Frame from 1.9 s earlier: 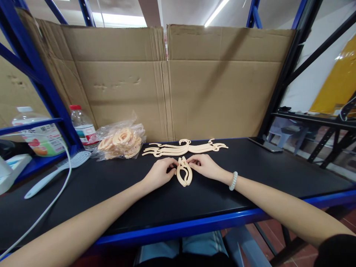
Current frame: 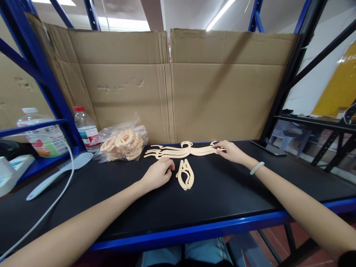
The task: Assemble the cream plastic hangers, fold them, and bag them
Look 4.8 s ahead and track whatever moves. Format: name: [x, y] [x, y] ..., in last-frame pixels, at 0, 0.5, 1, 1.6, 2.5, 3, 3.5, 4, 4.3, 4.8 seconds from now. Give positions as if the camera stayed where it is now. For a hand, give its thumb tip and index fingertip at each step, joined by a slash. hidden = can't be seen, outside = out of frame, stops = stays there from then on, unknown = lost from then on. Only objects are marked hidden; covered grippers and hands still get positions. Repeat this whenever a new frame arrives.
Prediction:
cream folding plastic hanger: [187, 154] [188, 153] [193, 145] [194, 139] [190, 146] [188, 145] [188, 145] [193, 167] [193, 175] [191, 172]
left hand: [167, 171]/[173, 172] [168, 170]/[174, 171] [169, 167]/[173, 162] [168, 160]/[163, 154] [170, 157]/[170, 156] [171, 156]/[170, 157] [172, 156]/[169, 158] [179, 159]/[177, 157] [186, 165]/[184, 161] [186, 168]/[184, 158]
right hand: [217, 150]/[212, 149] [209, 156]/[207, 157] [212, 150]/[212, 151] [212, 148]/[210, 148] [213, 151]/[210, 150] [215, 148]/[215, 149] [209, 152]/[207, 147] [207, 150]/[206, 142] [200, 166]/[203, 165] [197, 170]/[191, 167]

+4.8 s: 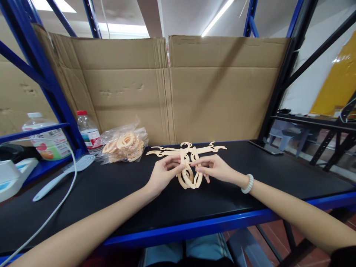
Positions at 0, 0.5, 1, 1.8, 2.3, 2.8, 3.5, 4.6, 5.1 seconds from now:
cream folding plastic hanger: [191, 171] [191, 171] [189, 174] [198, 173] stops
cream folding plastic hanger: [186, 151] [186, 151] [186, 151] [186, 151] [186, 151] [187, 151] [190, 145] [183, 147] [185, 148]
left hand: [186, 167]/[184, 158] [186, 166]/[184, 161] [188, 169]/[184, 163] [186, 186]/[191, 177] [186, 183]/[189, 173] [171, 166]/[174, 164] [171, 163]/[171, 160] [172, 157]/[170, 154] [174, 160]/[173, 156]
right hand: [196, 169]/[191, 167] [198, 167]/[195, 167] [197, 169]/[193, 173] [201, 183]/[193, 167] [198, 174]/[194, 166] [212, 155]/[207, 150] [211, 149]/[211, 150] [209, 154]/[209, 155] [212, 152]/[203, 150]

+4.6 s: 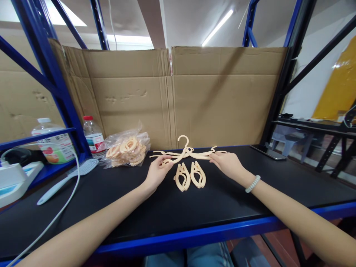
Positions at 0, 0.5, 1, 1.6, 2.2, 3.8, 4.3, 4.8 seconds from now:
cream folding plastic hanger: [185, 152] [186, 153] [190, 159] [191, 175] [190, 171] [207, 171] stops
left hand: [174, 162]/[172, 158] [176, 164]/[175, 161] [173, 159]/[167, 155] [186, 169]/[185, 165] [186, 168]/[186, 164] [189, 184]/[191, 171] [181, 170]/[181, 163] [182, 171]/[182, 163]
right hand: [211, 159]/[211, 160] [214, 157]/[205, 155] [211, 156]/[207, 151] [202, 174]/[196, 175] [200, 182]/[189, 173] [224, 149]/[226, 151] unknown

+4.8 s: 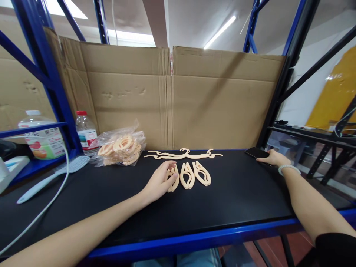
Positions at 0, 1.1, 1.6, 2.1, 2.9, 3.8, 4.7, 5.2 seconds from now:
cream folding plastic hanger: [185, 156] [185, 156] [185, 156] [185, 156] [185, 157] [188, 154] [189, 150] [186, 151]
pink smartphone with black screen: hidden [261, 151] [261, 155] [261, 158] [264, 159] stops
left hand: [176, 173]/[177, 165] [177, 173]/[177, 165] [176, 172]/[177, 165] [174, 171]/[175, 163] [174, 170]/[175, 164] [169, 167]/[169, 163] [167, 164]/[165, 153] [168, 163]/[168, 160]

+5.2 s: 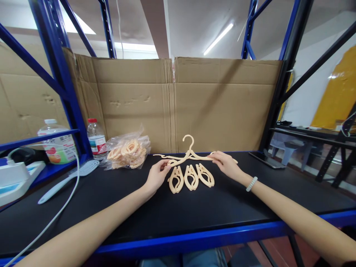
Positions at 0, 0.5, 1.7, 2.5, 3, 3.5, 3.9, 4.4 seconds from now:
cream folding plastic hanger: [190, 154] [189, 154] [189, 154] [192, 174] [191, 184] [192, 181] [191, 179] [204, 168]
left hand: [173, 165]/[173, 163] [170, 164]/[170, 163] [172, 165]/[171, 165] [175, 162]/[173, 159] [183, 169]/[181, 162] [188, 176]/[185, 165] stops
right hand: [213, 160]/[207, 159] [215, 159]/[212, 159] [214, 159]/[211, 155] [211, 160]/[210, 154] [201, 182]/[192, 180] [200, 186]/[190, 179] [201, 188]/[194, 185] [207, 167]/[201, 165]

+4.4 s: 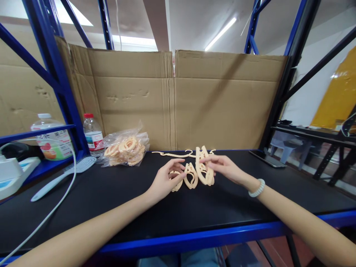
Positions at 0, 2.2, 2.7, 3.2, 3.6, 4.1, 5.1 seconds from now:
cream folding plastic hanger: [204, 166] [212, 170] stops
left hand: [186, 174]/[185, 163] [185, 183]/[187, 172] [185, 182]/[188, 173] [185, 180]/[187, 171] [175, 161]/[176, 158] [165, 154]/[168, 151] [162, 157]/[163, 157]

